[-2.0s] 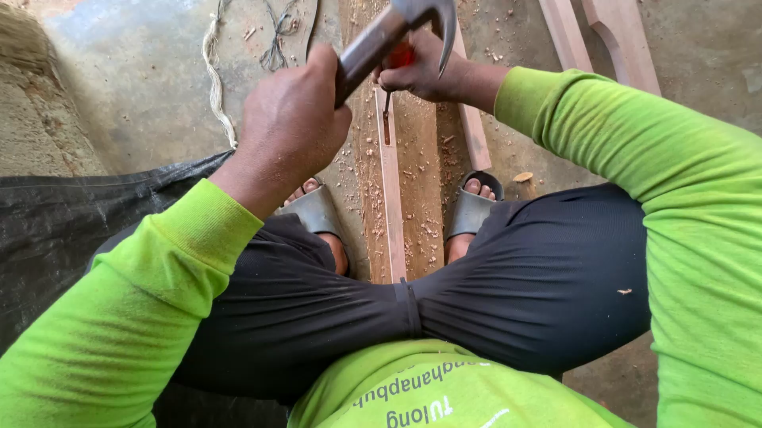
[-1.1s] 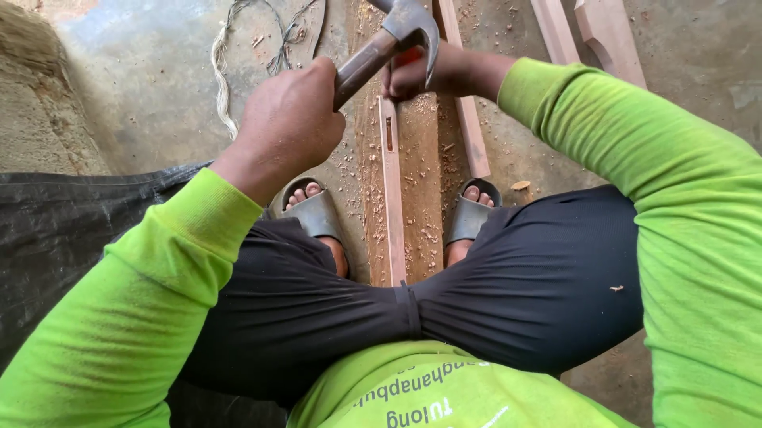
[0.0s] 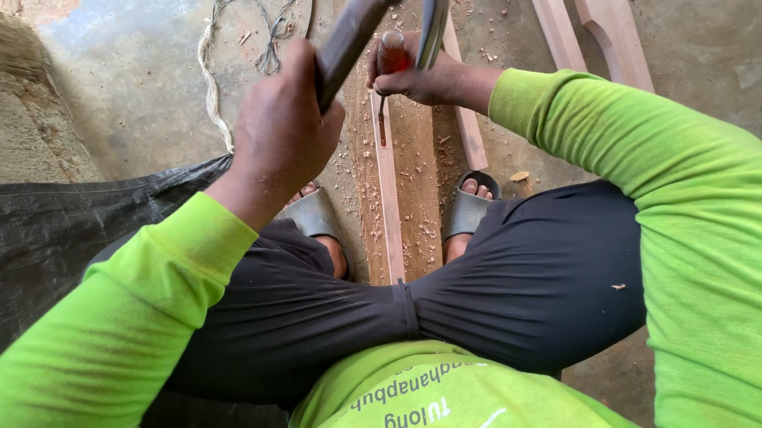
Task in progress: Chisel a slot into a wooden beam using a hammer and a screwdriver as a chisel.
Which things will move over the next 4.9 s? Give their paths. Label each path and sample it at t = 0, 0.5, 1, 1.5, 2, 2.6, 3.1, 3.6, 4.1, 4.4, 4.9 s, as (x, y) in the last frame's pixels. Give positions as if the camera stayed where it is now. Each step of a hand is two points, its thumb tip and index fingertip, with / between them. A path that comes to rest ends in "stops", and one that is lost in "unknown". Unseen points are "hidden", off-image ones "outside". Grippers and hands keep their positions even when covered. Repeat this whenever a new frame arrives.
claw hammer with wooden handle: (351, 36) (363, 54) (356, 55) (352, 77) (353, 78) (350, 58) (357, 67) (372, 76) (359, 64) (340, 63) (352, 51)
red-handled screwdriver: (389, 71) (391, 68) (388, 73) (390, 82) (387, 85) (404, 64) (401, 83) (399, 84) (390, 69) (393, 74) (380, 85)
left hand: (327, 96)/(310, 70) (333, 114)/(320, 93) (324, 116)/(313, 94) (315, 128)/(307, 110) (314, 126)/(309, 107) (315, 117)/(307, 98) (319, 124)/(306, 101) (328, 122)/(324, 104) (322, 123)/(314, 104) (302, 121)/(293, 104) (319, 112)/(305, 90)
right hand: (374, 88)/(374, 79) (378, 75)/(372, 69) (367, 86)/(375, 76) (369, 89)/(370, 72) (368, 97)/(367, 82) (390, 58)/(394, 54) (381, 94)/(387, 86) (382, 89)/(383, 81) (395, 79)/(389, 66) (377, 85)/(381, 77) (368, 98)/(364, 77)

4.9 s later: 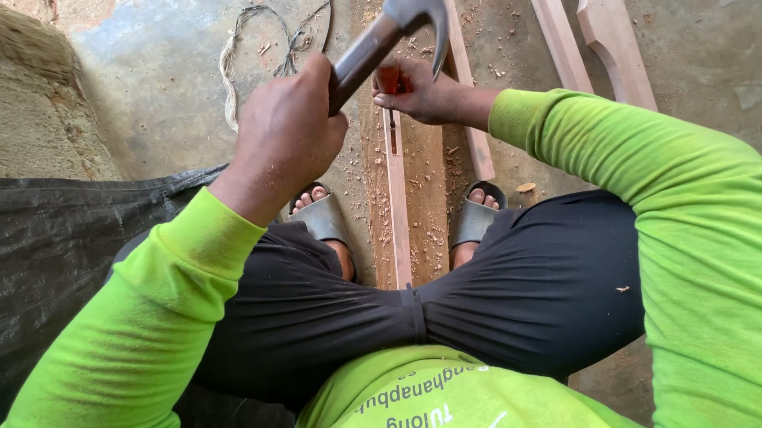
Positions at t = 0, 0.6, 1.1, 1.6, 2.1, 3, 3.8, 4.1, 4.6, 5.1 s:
claw hammer with wooden handle: (366, 55) (366, 68) (368, 66) (370, 77) (370, 71) (388, 86) (372, 69) (366, 59) (363, 62) (363, 65)
red-handled screwdriver: (389, 90) (396, 77) (402, 88) (397, 83) (409, 85) (408, 96) (395, 79) (402, 73) (391, 84) (389, 84)
left hand: (332, 113)/(319, 91) (334, 122)/(327, 106) (333, 119)/(324, 101) (338, 126)/(332, 110) (334, 125)/(327, 106) (350, 129)/(346, 111) (337, 112)/(334, 94) (330, 111)/(325, 91) (326, 113)/(320, 92) (323, 118)/(318, 96)
right hand: (377, 102)/(374, 83) (386, 65)/(391, 69) (386, 97)/(389, 81) (382, 88)/(380, 74) (392, 91)/(406, 94) (390, 100)/(390, 84) (379, 78)/(385, 78) (387, 72)/(394, 67) (376, 93)/(385, 79) (375, 94)/(387, 79)

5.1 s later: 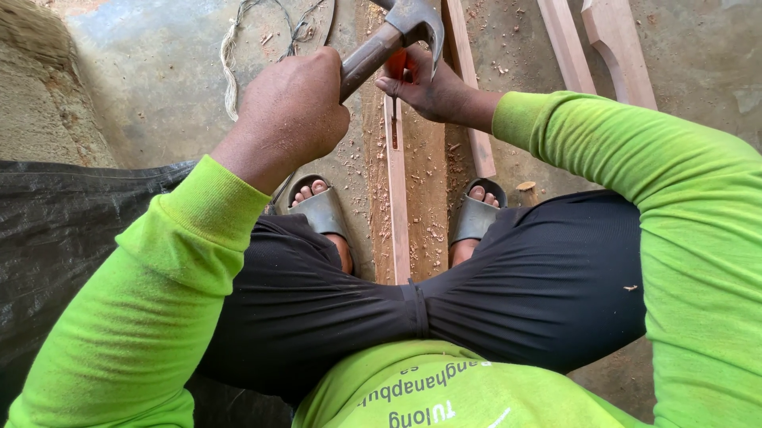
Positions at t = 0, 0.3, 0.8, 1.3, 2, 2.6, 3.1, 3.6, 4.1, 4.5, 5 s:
claw hammer with wooden handle: (371, 55) (370, 61) (358, 49) (359, 53) (359, 56) (359, 58) (358, 59) (365, 35) (380, 67) (377, 61) (374, 59)
red-handled screwdriver: (395, 76) (399, 75) (406, 65) (402, 69) (401, 71) (400, 72) (400, 71) (406, 73) stops
left hand: (329, 108)/(325, 85) (326, 104)/(324, 83) (316, 103)/(313, 78) (316, 105)/(310, 82) (315, 107)/(309, 84) (314, 106)/(308, 84) (313, 107)/(310, 86) (336, 97)/(325, 72) (341, 111)/(339, 90) (337, 110)/(332, 88) (336, 110)/(329, 86)
right hand: (381, 86)/(393, 72) (385, 77)/(395, 66) (393, 56)/(398, 56) (385, 76)/(391, 72) (384, 76)/(387, 66) (384, 76)/(389, 64) (383, 77)/(389, 70) (390, 84)/(392, 65) (397, 70)/(395, 68) (391, 77)/(394, 70) (392, 81)/(398, 78)

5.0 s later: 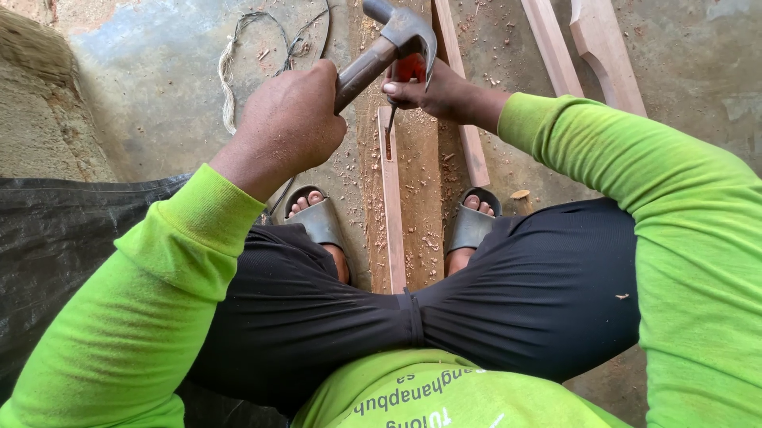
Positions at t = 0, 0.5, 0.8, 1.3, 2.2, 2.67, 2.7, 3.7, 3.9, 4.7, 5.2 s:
claw hammer with wooden handle: (366, 69) (371, 64) (375, 68) (366, 67) (339, 269) (341, 264) (341, 264) (341, 267) (337, 254) stops
red-handled screwdriver: (401, 81) (397, 89) (394, 92) (405, 79) (402, 202) stops
left hand: (329, 119)/(322, 95) (340, 116)/(329, 94) (343, 117)/(336, 98) (332, 116)/(329, 98) (349, 281)/(352, 272) (354, 266)/(352, 262) (353, 267)/(352, 261) (361, 272)/(352, 267) (354, 269)/(345, 266) (340, 283)/(345, 268) (349, 261)/(347, 252)
right hand: (384, 90)/(390, 87) (384, 103)/(385, 85) (383, 104)/(384, 87) (394, 65)/(399, 60) (412, 215)/(399, 209) (409, 215)/(395, 211) (409, 216)/(395, 211) (403, 219)/(389, 211) stops

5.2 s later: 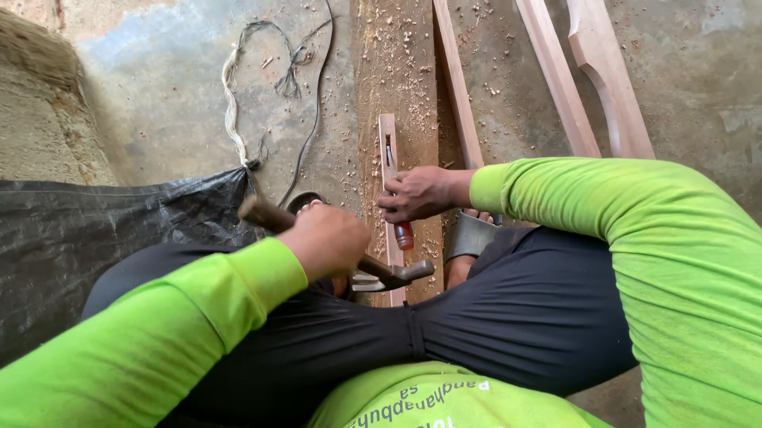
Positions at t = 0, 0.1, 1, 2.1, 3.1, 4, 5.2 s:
claw hammer with wooden handle: (339, 251) (337, 237) (355, 266) (337, 251) (359, 145) (374, 84) (373, 86)
red-handled screwdriver: (399, 202) (399, 200) (397, 208) (407, 94) (399, 100) stops
left hand: (350, 259)/(348, 250) (351, 257)/(342, 248) (366, 283)/(362, 276) (333, 243)/(322, 238) (345, 179)/(319, 178) (380, 110)/(344, 114) (382, 110)/(348, 118)
right hand: (404, 216)/(389, 212) (406, 213)/(389, 208) (397, 219)/(384, 209) (390, 115)/(393, 100) (394, 124)/(388, 108) (385, 120)/(382, 112) (380, 113)/(386, 110)

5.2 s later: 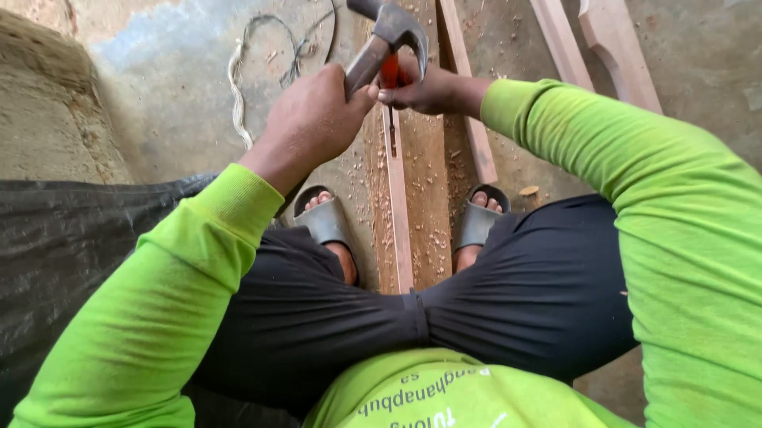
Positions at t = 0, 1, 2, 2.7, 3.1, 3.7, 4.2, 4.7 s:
claw hammer with wooden handle: (363, 69) (351, 67) (349, 51) (354, 56) (353, 62) (348, 59) (349, 59) (340, 48)
red-handled screwdriver: (389, 86) (397, 77) (410, 132) (407, 120) (415, 181) (426, 133) (447, 108) (428, 138)
left hand: (374, 94)/(340, 104) (360, 90)/(320, 105) (365, 72)/(321, 95) (368, 74)/(324, 91) (364, 77)/(325, 92) (360, 79)/(320, 94) (361, 82)/(321, 94) (353, 70)/(312, 91)
right hand: (375, 99)/(382, 95) (384, 92)/(383, 81) (397, 145)/(397, 133) (400, 134)/(397, 129) (400, 190)/(392, 181) (420, 139)/(383, 148) (444, 118)/(412, 87) (424, 151)/(413, 148)

